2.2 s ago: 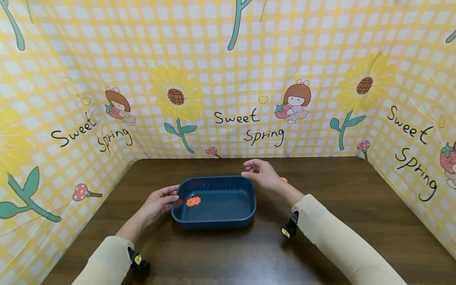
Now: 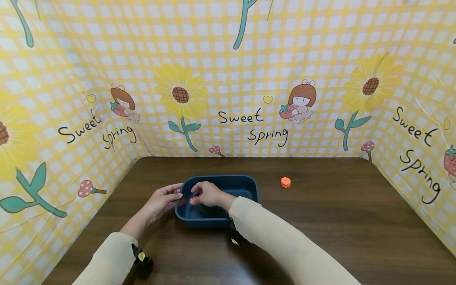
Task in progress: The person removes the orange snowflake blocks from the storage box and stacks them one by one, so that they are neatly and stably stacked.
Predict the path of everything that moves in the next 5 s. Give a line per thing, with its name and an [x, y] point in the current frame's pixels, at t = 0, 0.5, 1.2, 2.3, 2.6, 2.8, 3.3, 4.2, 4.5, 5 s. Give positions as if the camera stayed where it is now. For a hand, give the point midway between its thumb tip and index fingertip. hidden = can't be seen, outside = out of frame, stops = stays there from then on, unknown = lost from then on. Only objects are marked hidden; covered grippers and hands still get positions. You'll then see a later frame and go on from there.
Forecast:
orange snowflake block: [194, 200] [194, 200] [194, 203] [193, 205] [194, 204] [193, 205] [192, 206] [200, 191] [204, 186] [221, 176]
right hand: [184, 196] [186, 199] [187, 203] [187, 204] [186, 204] [187, 204] [186, 203] [194, 189] [198, 184] [213, 172]

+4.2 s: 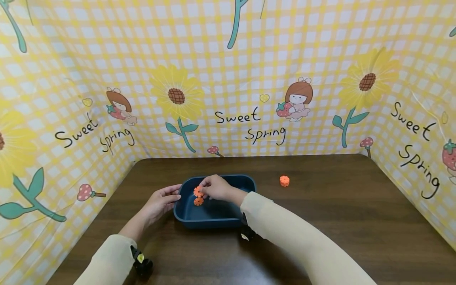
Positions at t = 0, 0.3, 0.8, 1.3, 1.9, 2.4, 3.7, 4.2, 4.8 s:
orange snowflake block: [198, 192] [203, 187] [220, 176] [237, 170] [256, 167] [272, 166] [285, 177] stops
right hand: [192, 190] [196, 184] [211, 172] [228, 168] [248, 166] [264, 166] [277, 175] stops

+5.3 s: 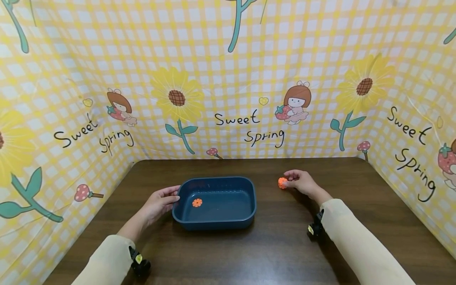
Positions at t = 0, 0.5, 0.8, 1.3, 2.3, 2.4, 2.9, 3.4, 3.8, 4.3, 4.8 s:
right hand: [275, 179] [271, 169] [257, 167] [231, 168] [189, 186] [187, 188] [184, 195] [186, 201] [188, 203] stops

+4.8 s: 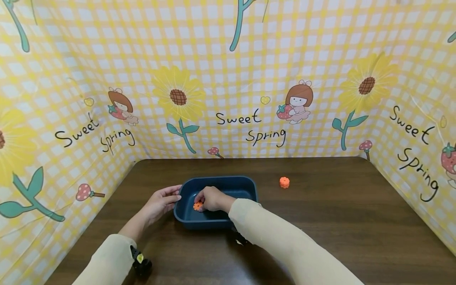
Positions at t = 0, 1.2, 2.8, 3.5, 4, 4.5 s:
orange snowflake block: [198, 207] [203, 193] [268, 166] [284, 173] [285, 177] [285, 179]
right hand: [190, 205] [194, 194] [258, 166] [275, 173] [277, 176] [276, 178]

